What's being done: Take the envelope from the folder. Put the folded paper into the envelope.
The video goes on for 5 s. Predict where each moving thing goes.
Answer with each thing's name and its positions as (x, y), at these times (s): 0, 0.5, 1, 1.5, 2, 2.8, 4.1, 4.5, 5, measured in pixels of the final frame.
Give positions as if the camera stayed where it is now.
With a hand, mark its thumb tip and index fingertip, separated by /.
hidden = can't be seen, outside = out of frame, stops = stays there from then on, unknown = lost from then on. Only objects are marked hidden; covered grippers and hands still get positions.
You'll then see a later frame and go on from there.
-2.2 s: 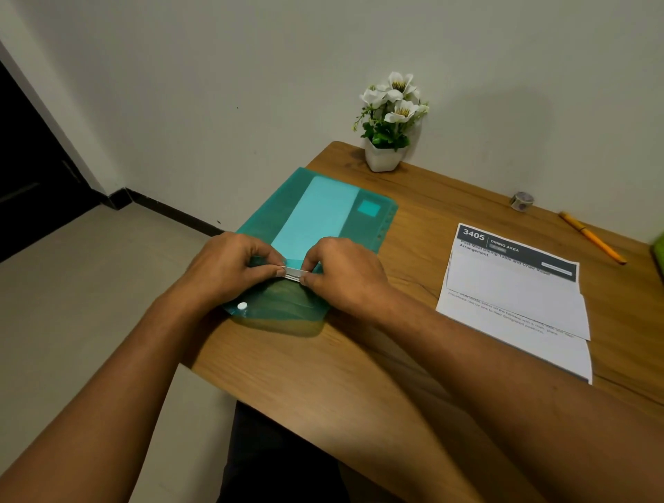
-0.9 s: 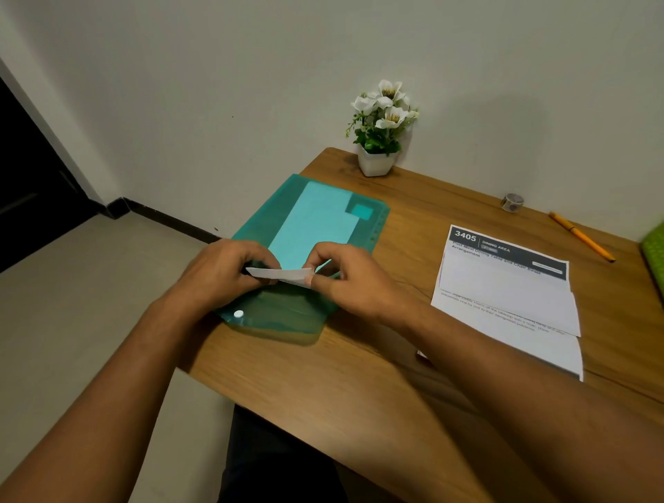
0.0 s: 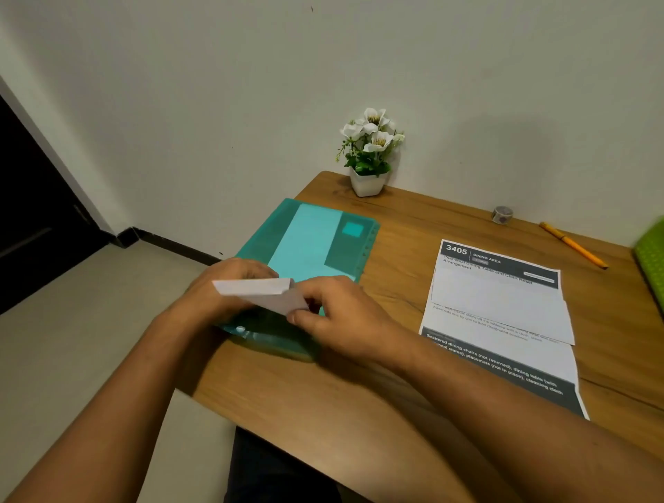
white envelope: (272, 299) (306, 219) (418, 184) (510, 232) (466, 232) (461, 239) (447, 237) (448, 239) (455, 242)
folded white paper: (500, 300) (500, 300) (500, 300) (500, 300) (500, 300) (500, 300) (529, 320) (553, 341) (521, 340)
teal plastic folder: (303, 268) (303, 309) (307, 263) stops
left hand: (272, 297)/(269, 290) (273, 299)/(272, 282) (342, 239)/(349, 225) (472, 230)/(479, 227) (456, 256)/(455, 233) (477, 285)/(476, 267) (465, 272)/(462, 272) (466, 274)/(464, 271) (476, 282)/(472, 277)
right hand: (291, 312)/(280, 300) (336, 210)/(328, 197) (448, 181)/(440, 166) (541, 254)/(533, 228) (532, 267)/(522, 261) (504, 268)/(489, 274) (545, 323)/(565, 316) (570, 352)/(584, 336) (532, 349)/(524, 318)

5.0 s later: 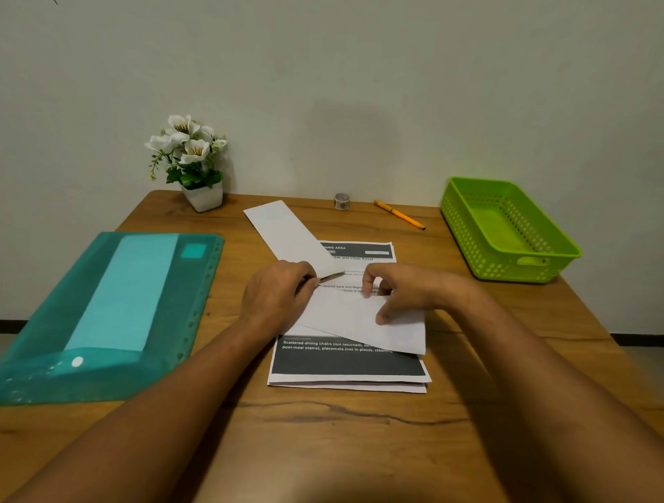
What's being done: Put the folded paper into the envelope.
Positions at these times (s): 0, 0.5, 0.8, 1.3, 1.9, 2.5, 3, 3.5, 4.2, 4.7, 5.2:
white envelope: (292, 241) (286, 238) (285, 238) (281, 237) (282, 237) (297, 241) (295, 240) (299, 242) (299, 242) (293, 246) (291, 225)
folded white paper: (361, 317) (387, 301) (377, 306) (391, 301) (378, 302) (364, 301) (357, 298) (341, 288) (336, 282) hidden hidden
left hand: (319, 274)/(316, 270) (308, 276)/(322, 263) (316, 280)/(322, 260) (315, 277)/(322, 260) (317, 278)/(325, 261) (317, 289)/(327, 275) (317, 289)/(327, 276) (318, 293)/(329, 276) (317, 293)/(330, 278) (318, 293)/(333, 272) (325, 217)/(329, 183)
right hand: (375, 320)/(366, 293) (403, 293)/(395, 290) (391, 307)/(373, 294) (383, 259)/(376, 276) (372, 253)/(362, 277) (352, 259)/(346, 280) (370, 307)/(360, 302) (350, 292)/(361, 279) (351, 290)/(365, 270) (342, 274)/(352, 259) (347, 201)/(345, 213)

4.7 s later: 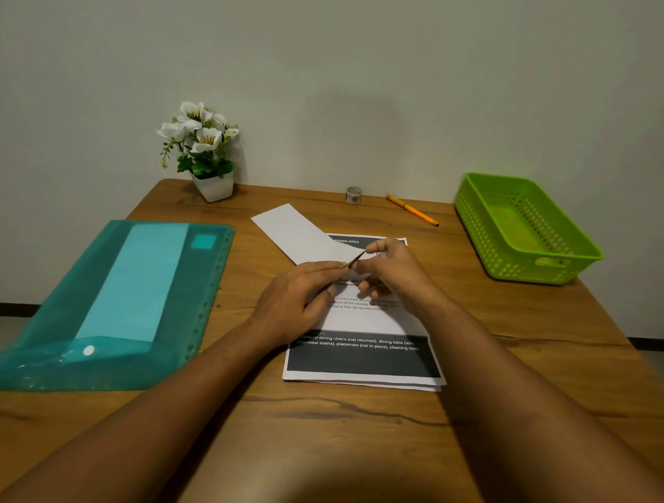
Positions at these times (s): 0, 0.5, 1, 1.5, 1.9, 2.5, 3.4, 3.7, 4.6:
white envelope: (305, 240) (306, 219) (355, 154) (348, 208) (349, 205) (347, 217) (355, 218) (344, 247) (335, 280)
left hand: (330, 288)/(345, 267) (342, 212)/(347, 176) (338, 109)/(341, 105) (347, 142)/(337, 116) (345, 133)/(349, 106) (333, 142)/(336, 143) (288, 153)/(292, 171) (269, 240)/(262, 253) (254, 283)/(254, 279)
right hand: (354, 269)/(365, 255) (364, 195)/(360, 207) (394, 78)/(393, 76) (379, 164)/(381, 148) (381, 151)/(384, 111) (370, 146)/(367, 150) (372, 217)/(372, 200) (364, 229)/(360, 216) (293, 283)/(280, 281)

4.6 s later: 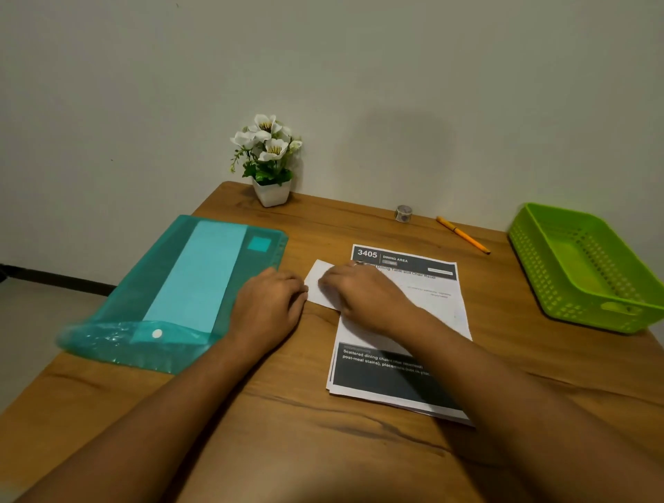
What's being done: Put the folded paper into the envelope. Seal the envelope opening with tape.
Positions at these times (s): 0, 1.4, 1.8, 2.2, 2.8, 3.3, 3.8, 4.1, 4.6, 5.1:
white envelope: (382, 298) (382, 298) (384, 298) (385, 297) (385, 297) (378, 294) (362, 269) (364, 269) (370, 285) (359, 284)
left hand: (304, 290)/(304, 286) (305, 311)/(305, 299) (305, 311)/(306, 301) (305, 311)/(305, 301) (304, 311)/(304, 303) (306, 311)/(307, 297) (361, 292)/(357, 271) (370, 285)/(360, 258) (371, 299)/(370, 269) (396, 243)/(394, 229)
right hand: (340, 294)/(328, 291) (337, 275)/(318, 266) (333, 284)/(311, 273) (319, 292)/(306, 289) (323, 291)/(308, 287) (345, 271)/(331, 262) (431, 282)/(420, 282) (429, 279)/(423, 268) (419, 300)/(426, 272) (419, 298)/(426, 271)

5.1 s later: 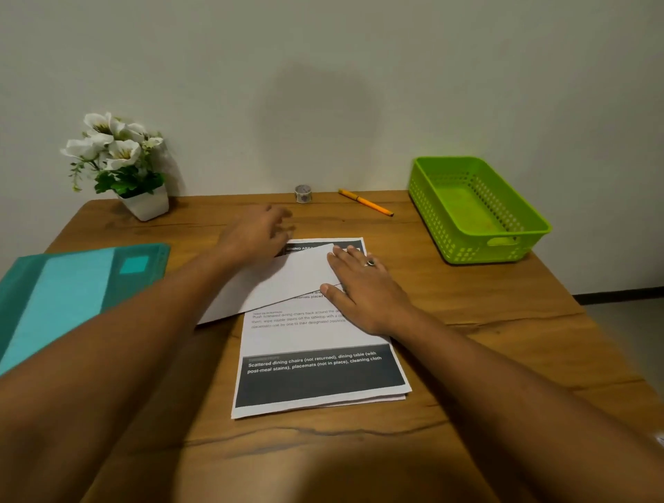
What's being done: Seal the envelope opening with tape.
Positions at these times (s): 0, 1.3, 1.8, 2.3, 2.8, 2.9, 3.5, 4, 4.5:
small roll of patterned tape: (303, 193) (309, 274) (310, 277) (311, 280) (310, 280) (310, 281) (308, 281) (307, 274) (290, 213)
small piece of patterned tape: hidden hidden hidden hidden hidden hidden (325, 282) (340, 264) (336, 267)
left hand: (292, 229)/(290, 214) (304, 275)/(304, 279) (307, 280)/(303, 284) (311, 280)/(303, 287) (311, 283)/(302, 289) (313, 284)/(302, 288) (311, 283)/(304, 283) (303, 278)/(302, 273) (295, 211)/(287, 211)
right hand: (324, 282)/(330, 250) (323, 283)/(329, 252) (324, 284)/(323, 270) (319, 286)/(321, 277) (324, 285)/(323, 282) (324, 285)/(324, 284) (333, 279)/(332, 283) (346, 268)/(345, 272) (342, 270)/(343, 278)

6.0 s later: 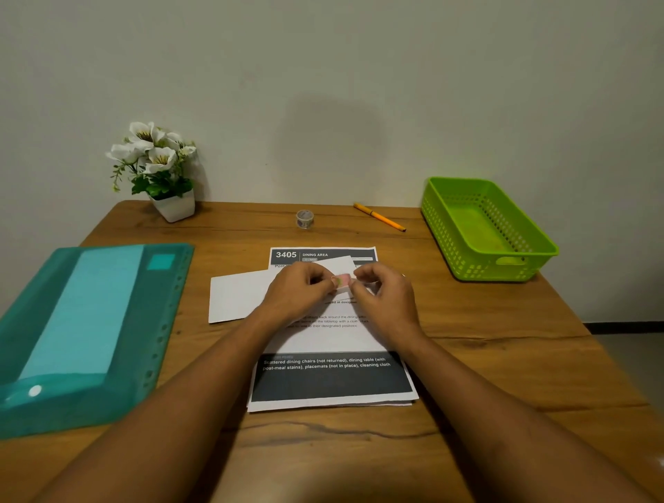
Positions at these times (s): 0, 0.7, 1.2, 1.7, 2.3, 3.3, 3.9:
small piece of patterned tape: (344, 281) (344, 280) (336, 265) (336, 264) (336, 265) (337, 265) hidden
left hand: (334, 281)/(338, 289) (329, 281)/(325, 261) (329, 280)/(322, 252) (327, 278)/(328, 255) (326, 278)/(330, 262) (327, 279)/(323, 260) (326, 279)/(322, 261)
right hand: (349, 275)/(355, 275) (355, 282)/(353, 288) (344, 260)/(349, 276) (338, 259)/(349, 270) (341, 262)/(350, 266) (328, 265)/(352, 261) (341, 277)/(335, 273)

